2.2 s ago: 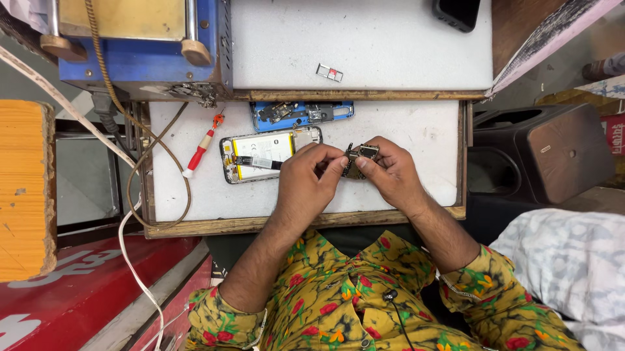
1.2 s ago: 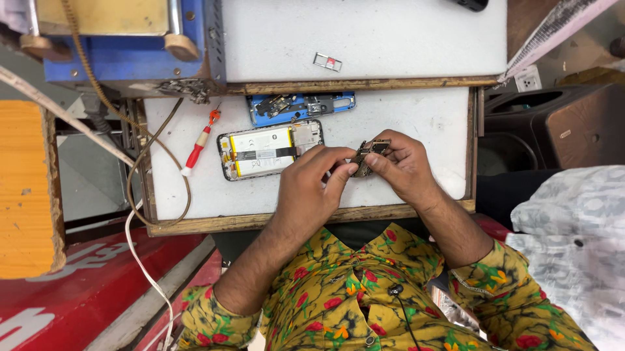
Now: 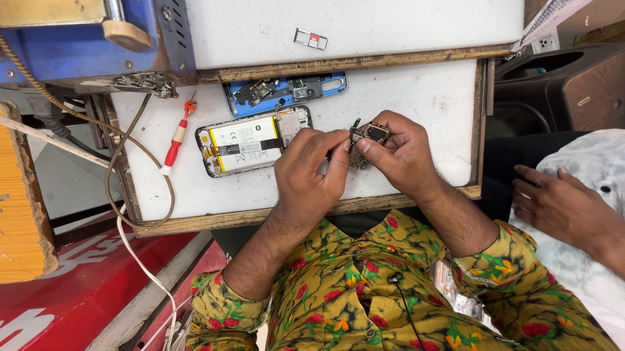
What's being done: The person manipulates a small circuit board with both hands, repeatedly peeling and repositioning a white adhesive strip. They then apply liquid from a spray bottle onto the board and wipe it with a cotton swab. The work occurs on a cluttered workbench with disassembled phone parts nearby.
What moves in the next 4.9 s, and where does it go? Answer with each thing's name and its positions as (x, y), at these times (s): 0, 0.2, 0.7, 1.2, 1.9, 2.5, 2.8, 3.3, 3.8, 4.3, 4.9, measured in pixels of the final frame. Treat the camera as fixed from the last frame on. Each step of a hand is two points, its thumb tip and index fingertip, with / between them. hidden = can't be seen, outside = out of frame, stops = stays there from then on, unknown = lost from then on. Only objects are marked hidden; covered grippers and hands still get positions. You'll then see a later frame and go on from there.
small dark circuit board: (365, 142) (364, 140) (361, 144) (361, 160) (367, 154) (359, 148) (355, 150) (351, 164) (353, 165) (361, 145) (371, 145)
left hand: (344, 144)/(344, 132) (344, 139)/(344, 128) (342, 142)/(342, 136) (345, 157)/(344, 153) (345, 157)/(343, 146) (334, 153)/(338, 140) (330, 153)/(335, 143) (332, 164)/(331, 160) (335, 173)/(330, 169) outside (341, 165)/(343, 148)
right hand: (364, 143)/(367, 142) (362, 142)/(365, 141) (359, 146)/(360, 145) (359, 158)/(361, 157) (364, 154)/(367, 153) (359, 152)/(360, 152) (353, 154)/(355, 153) (351, 166)/(352, 163) (356, 163)/(358, 158) (365, 143)/(366, 140) (371, 148)/(378, 147)

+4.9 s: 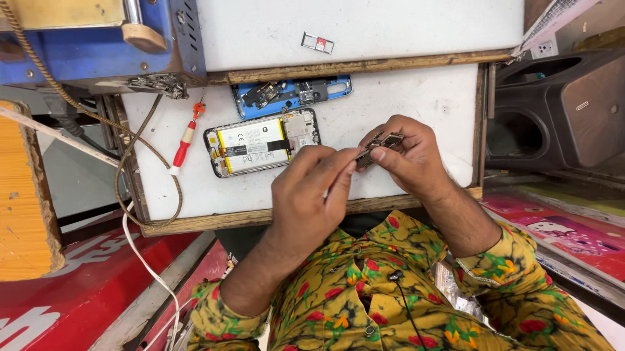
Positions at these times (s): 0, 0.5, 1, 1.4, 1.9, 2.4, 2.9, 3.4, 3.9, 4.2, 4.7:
left hand: (351, 166)/(353, 150) (354, 156)/(359, 138) (358, 156)/(371, 136) (349, 154)/(369, 131) (341, 163)/(357, 141) (349, 156)/(346, 144) (358, 153)/(356, 137) (354, 149)/(356, 134) (352, 151)/(352, 140) (352, 154)/(352, 145) (351, 155)/(349, 145)
right hand: (378, 152)/(384, 150) (376, 148)/(382, 147) (377, 146)/(379, 145) (373, 141)/(375, 141) (365, 150)/(363, 148) (369, 148)/(372, 145) (374, 145)/(377, 145) (372, 144)/(374, 143) (364, 149)/(369, 150) stops

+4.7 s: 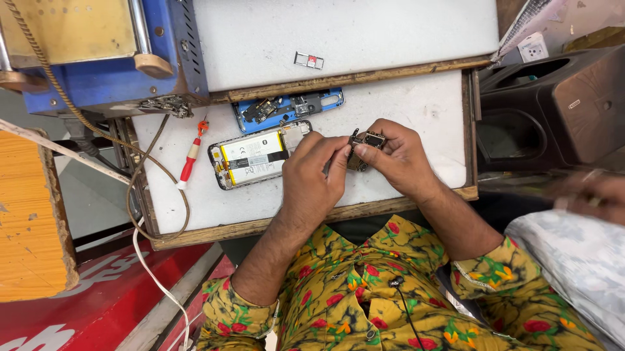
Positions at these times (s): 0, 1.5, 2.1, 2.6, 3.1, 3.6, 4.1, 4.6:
small dark circuit board: (364, 148) (357, 150) (358, 138) (358, 124) (365, 125) (369, 129) (363, 133) (356, 142)
left hand: (347, 149)/(344, 140) (341, 151)/(337, 148) (316, 162)/(316, 152) (327, 137)/(328, 124) (340, 133)/(338, 121) (348, 132)/(345, 120) (346, 135)/(342, 119) (339, 141)/(337, 138)
right hand: (361, 149)/(364, 150) (355, 152)/(361, 151) (363, 135)/(363, 137) (360, 130)/(360, 129) (365, 132)/(366, 129) (366, 138)/(368, 135) (363, 140)/(363, 135) (354, 146)/(357, 144)

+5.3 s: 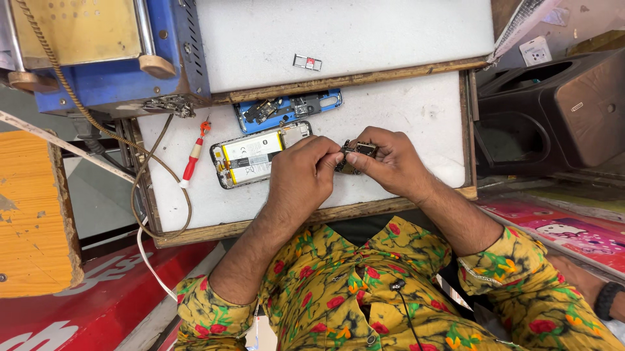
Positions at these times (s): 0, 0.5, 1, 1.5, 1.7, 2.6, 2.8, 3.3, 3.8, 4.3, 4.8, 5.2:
small dark circuit board: (355, 156) (360, 153) (359, 141) (362, 135) (364, 135) (360, 136) (359, 133) (361, 129) (357, 131) (352, 136) (349, 148) (354, 140)
left hand: (340, 154)/(335, 152) (338, 159)/(333, 153) (329, 161)/(325, 153) (336, 142)/(339, 127) (334, 142)/(343, 127) (339, 144)/(338, 130) (337, 137)/(337, 127) (340, 129)/(338, 120) (339, 129)/(339, 122) (331, 136)/(330, 131) (335, 153)/(332, 153) (320, 152)/(317, 142)
right hand: (351, 159)/(356, 158) (360, 153)/(362, 154) (362, 135)/(362, 137) (362, 136)/(363, 137) (362, 135)/(363, 137) (359, 139)/(359, 139) (360, 137)/(360, 134) (360, 132)/(363, 131) (356, 134)/(360, 135) (352, 140)/(356, 140) (348, 152)/(355, 153) (360, 137)/(359, 139)

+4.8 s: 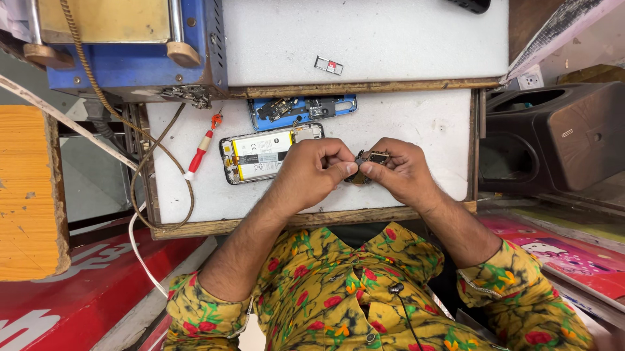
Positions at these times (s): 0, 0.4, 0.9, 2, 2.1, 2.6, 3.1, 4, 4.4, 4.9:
small dark circuit board: (367, 165) (374, 157) (387, 144) (355, 31) (356, 30) (354, 30) (348, 31) (350, 28) (347, 33) (345, 39)
left hand: (355, 169)/(351, 168) (346, 169)/(344, 159) (301, 178)/(304, 167) (333, 26)/(331, 10) (333, 24)/(331, 8) (329, 25)/(333, 10) (324, 23)/(321, 14) (325, 25)/(324, 9) (324, 26)/(328, 12) (325, 30)/(326, 21)
right hand: (365, 168)/(370, 169) (380, 156)/(378, 156) (402, 135)/(395, 134) (354, 32)/(349, 33) (355, 30)/(350, 32) (353, 33)/(348, 34) (351, 38)/(348, 33) (351, 33)/(351, 37) (349, 38)/(348, 41) (348, 42)/(346, 46)

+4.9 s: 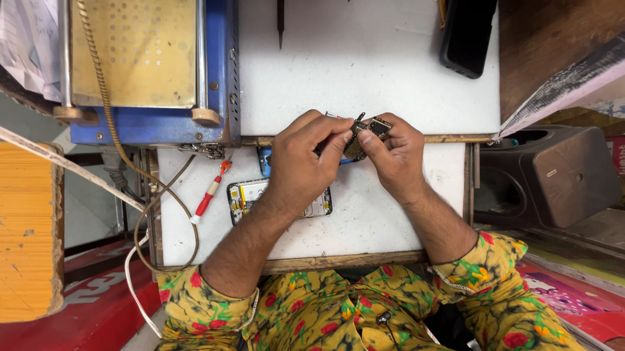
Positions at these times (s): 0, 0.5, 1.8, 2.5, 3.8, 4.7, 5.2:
small dark circuit board: (364, 136) (364, 142) (379, 138) (377, 126) (360, 111) (382, 116) (382, 128)
small thin grey blade-like strip: hidden hidden (351, 127) (349, 115) stops
left hand: (348, 132)/(350, 124) (348, 136)/(347, 133) (350, 133)/(351, 121) (345, 117)/(347, 106) (346, 123)/(347, 110) stops
right hand: (366, 136)/(363, 137) (363, 141)/(361, 139) (386, 132)/(376, 131) (379, 119)/(378, 118) (373, 122)/(372, 102) (374, 125)/(375, 108) (370, 133)/(377, 121)

